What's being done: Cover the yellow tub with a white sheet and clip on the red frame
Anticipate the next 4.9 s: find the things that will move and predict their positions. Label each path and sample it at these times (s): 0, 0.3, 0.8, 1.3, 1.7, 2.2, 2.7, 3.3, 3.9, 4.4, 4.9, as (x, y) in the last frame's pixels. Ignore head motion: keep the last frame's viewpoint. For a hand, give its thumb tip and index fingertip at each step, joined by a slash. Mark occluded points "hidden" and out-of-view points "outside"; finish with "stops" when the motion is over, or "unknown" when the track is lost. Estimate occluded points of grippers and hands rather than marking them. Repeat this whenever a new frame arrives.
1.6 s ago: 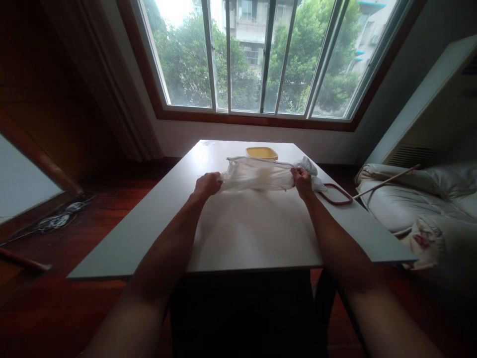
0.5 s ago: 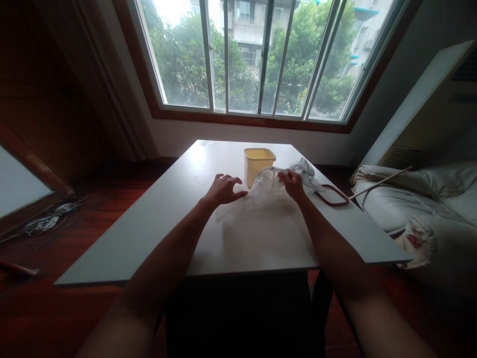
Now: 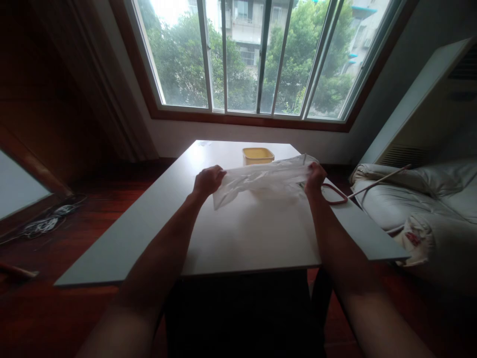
translucent white plastic bag: (261, 181) (261, 178) (249, 200) (249, 207) (245, 203) (244, 205) (250, 194) (258, 193) (266, 188) (268, 188) (265, 196)
yellow plastic tub: (258, 159) (258, 159) (258, 159) (257, 159) (242, 162) (238, 163) (248, 178) (248, 179) (252, 178) (246, 181) (246, 181)
left hand: (224, 173)/(223, 175) (216, 164)/(216, 164) (242, 178)/(245, 178) (250, 185)/(252, 186) (244, 180)/(244, 180) (240, 177)/(239, 178) (238, 172)/(236, 171) (234, 204)/(230, 161) (246, 198)/(240, 162) (250, 197)/(247, 167) unknown
right hand: (315, 161)/(309, 169) (327, 160)/(315, 166) (263, 179)/(271, 156) (262, 174)/(261, 163) (254, 181)/(250, 182) (242, 197)/(242, 176) (254, 181)/(255, 184) (262, 180)/(265, 185) (274, 173)/(273, 177) (277, 174)/(278, 170) (259, 183)/(255, 186)

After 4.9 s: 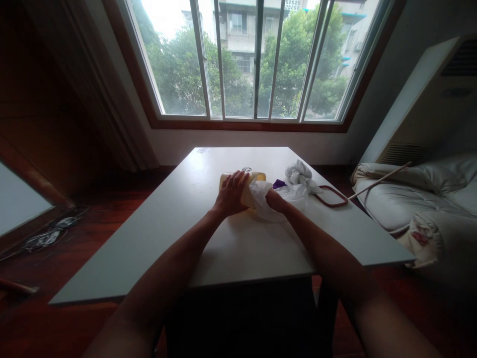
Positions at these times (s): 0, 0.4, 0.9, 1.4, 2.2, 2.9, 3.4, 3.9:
translucent white plastic bag: (265, 202) (266, 205) (288, 200) (296, 204) (280, 200) (267, 197) (268, 195) hidden
yellow plastic tub: (243, 190) (243, 191) (250, 195) (247, 190) (232, 182) (241, 189) (241, 187) (236, 184)
right hand: (258, 189)/(255, 192) (255, 199)/(255, 197) stops

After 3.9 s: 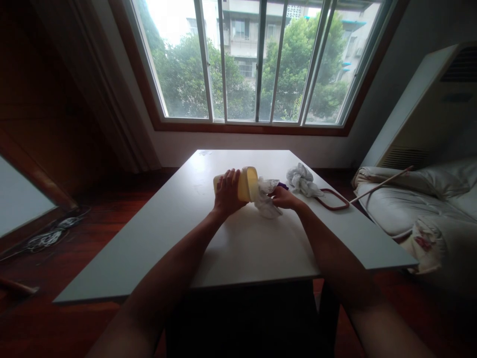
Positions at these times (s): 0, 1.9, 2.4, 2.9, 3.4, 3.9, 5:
translucent white plastic bag: hidden hidden (269, 180) (260, 180) (254, 180) (255, 183) (256, 189)
yellow plastic tub: (238, 186) (250, 188) (245, 181) (250, 193) (252, 198) (254, 196) (256, 196)
left hand: (250, 197)/(239, 171) (257, 203)/(246, 173) (255, 198)/(232, 169) (245, 185)/(231, 164) (237, 174)/(236, 175) (238, 192)/(235, 196) (240, 186)/(245, 184)

